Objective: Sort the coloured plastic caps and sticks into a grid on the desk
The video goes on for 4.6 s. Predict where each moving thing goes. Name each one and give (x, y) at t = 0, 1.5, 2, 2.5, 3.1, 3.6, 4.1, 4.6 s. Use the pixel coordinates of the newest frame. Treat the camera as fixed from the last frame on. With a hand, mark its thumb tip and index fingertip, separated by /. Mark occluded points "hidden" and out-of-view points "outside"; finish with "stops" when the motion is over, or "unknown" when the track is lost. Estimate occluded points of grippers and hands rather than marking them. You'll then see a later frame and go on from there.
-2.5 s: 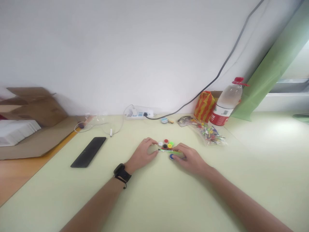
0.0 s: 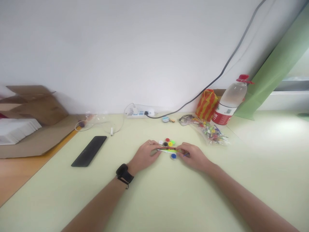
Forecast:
left hand: (160, 152)/(165, 148) (164, 156)/(169, 155) (164, 157)/(170, 158) (163, 156)/(165, 158) (163, 154)/(167, 155) (163, 155)/(166, 156) (164, 155)/(167, 157) (167, 158)/(171, 153)
right hand: (179, 154)/(176, 153) (179, 154)/(174, 153) (178, 161)/(175, 159) (180, 158)/(179, 160) (180, 159)/(180, 164) (178, 157)/(174, 153) (179, 156)/(175, 159) (181, 152)/(177, 150)

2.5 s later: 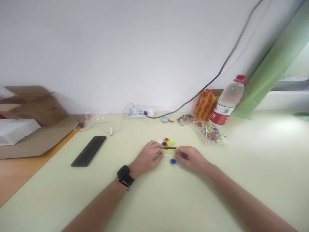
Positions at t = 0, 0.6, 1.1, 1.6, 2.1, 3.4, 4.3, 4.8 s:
blue plastic cap: (173, 161) (173, 161) (173, 161) (173, 161) (173, 161) (169, 152) (168, 151) (167, 153)
left hand: (162, 155)/(164, 157) (162, 153)/(166, 154) (162, 154)/(165, 156) (163, 154)/(166, 156) (166, 157)/(170, 152) (172, 156)/(173, 151) (171, 154)/(170, 149) (168, 153)/(167, 151)
right hand: (178, 157)/(178, 159) (179, 158)/(179, 163) (177, 156)/(173, 152) (178, 155)/(174, 158) (179, 151)/(176, 149) (174, 154)/(171, 148) (178, 147)/(178, 139) (178, 151)/(181, 166)

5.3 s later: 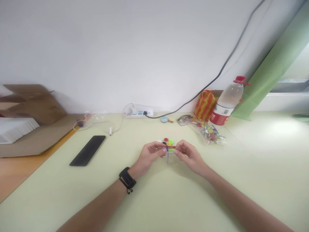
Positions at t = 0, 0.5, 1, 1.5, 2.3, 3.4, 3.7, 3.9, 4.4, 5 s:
left hand: (166, 151)/(166, 147) (168, 152)/(169, 149) (169, 153)/(170, 150) (167, 151)/(168, 152) (169, 153)/(169, 152) (169, 152)/(169, 153) (169, 152)/(169, 153) (169, 152)/(170, 153) (166, 149)/(167, 148) (167, 150)/(168, 149)
right hand: (175, 150)/(178, 153) (174, 154)/(175, 153) (174, 154)/(172, 150) (174, 162)/(175, 146) (173, 157)/(174, 157) (175, 152)/(178, 154) (173, 154)/(173, 153) (172, 155)/(171, 153) (175, 151)/(183, 131) (178, 148)/(180, 150)

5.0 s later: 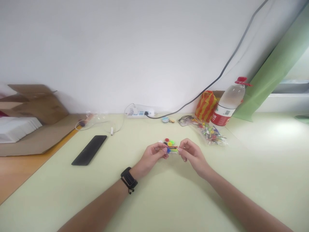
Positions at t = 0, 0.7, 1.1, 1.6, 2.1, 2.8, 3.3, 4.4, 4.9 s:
blue plastic cap: (168, 151) (170, 152) (170, 152) (170, 153) (170, 153) (167, 149) (164, 145) (151, 134) (151, 135)
blue plastic stick: (168, 149) (171, 157) (171, 152) (173, 157) (171, 152) (167, 148) (165, 144) (150, 132) (152, 133)
white plastic stick: (173, 153) (173, 153) (173, 153) (173, 153) (173, 153) (173, 153) (173, 153) (168, 156) (169, 153)
left hand: (168, 150)/(169, 149) (169, 152)/(169, 151) (170, 153)/(168, 152) (170, 153)/(168, 152) (170, 154)/(169, 153) (168, 150)/(167, 149) (163, 144)/(163, 143) (150, 136)/(150, 133) (149, 136)/(150, 133)
right hand: (179, 149)/(182, 151) (176, 152)/(178, 149) (176, 152)/(178, 149) (175, 152)/(177, 148) (176, 152)/(177, 149) (182, 144)/(192, 164) (178, 147)/(181, 154) (176, 158)/(175, 161) (178, 154)/(171, 153)

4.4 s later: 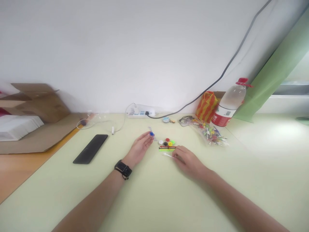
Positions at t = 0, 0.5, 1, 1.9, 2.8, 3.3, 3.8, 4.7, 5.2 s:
blue plastic cap: (152, 134) (152, 134) (151, 134) (151, 134) (151, 134) (150, 133) (156, 139) stops
blue plastic stick: (151, 131) (153, 132) (152, 132) (151, 133) (151, 132) (151, 132) (157, 139) (154, 137) (154, 137)
white plastic cap: (161, 142) (161, 142) (161, 142) (161, 142) (161, 142) (156, 153) (159, 164) (164, 155) (166, 150)
white plastic stick: (168, 155) (170, 152) (169, 149) (171, 144) (165, 145) (163, 155) (167, 164) (173, 166) (169, 156)
left hand: (151, 136)/(151, 132) (150, 136)/(151, 133) (150, 135)/(151, 133) (150, 135)/(151, 133) (150, 135)/(151, 134) (149, 134)/(150, 133) (158, 142)/(154, 141) (166, 162)/(158, 163) (167, 147)/(168, 149)
right hand: (177, 157)/(176, 161) (178, 154)/(172, 153) (178, 155)/(173, 156) (179, 151)/(174, 152) (174, 156)/(166, 149) (170, 162)/(164, 161) (172, 160)/(182, 169) (175, 156)/(186, 163) (179, 156)/(179, 157)

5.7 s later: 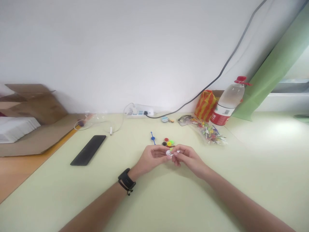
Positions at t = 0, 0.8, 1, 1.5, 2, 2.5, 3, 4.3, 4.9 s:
left hand: (171, 158)/(172, 151) (170, 156)/(171, 151) (169, 158)/(171, 155) (171, 160)/(171, 158) (168, 150)/(168, 146) (168, 151)/(168, 148) (171, 155)/(171, 150) stops
right hand: (174, 153)/(172, 156) (174, 152)/(173, 154) (174, 152)/(173, 153) (174, 153)/(174, 152) (179, 152)/(178, 135) (183, 146)/(190, 165) (174, 154)/(174, 153) (175, 152)/(176, 151) (176, 151)/(176, 138)

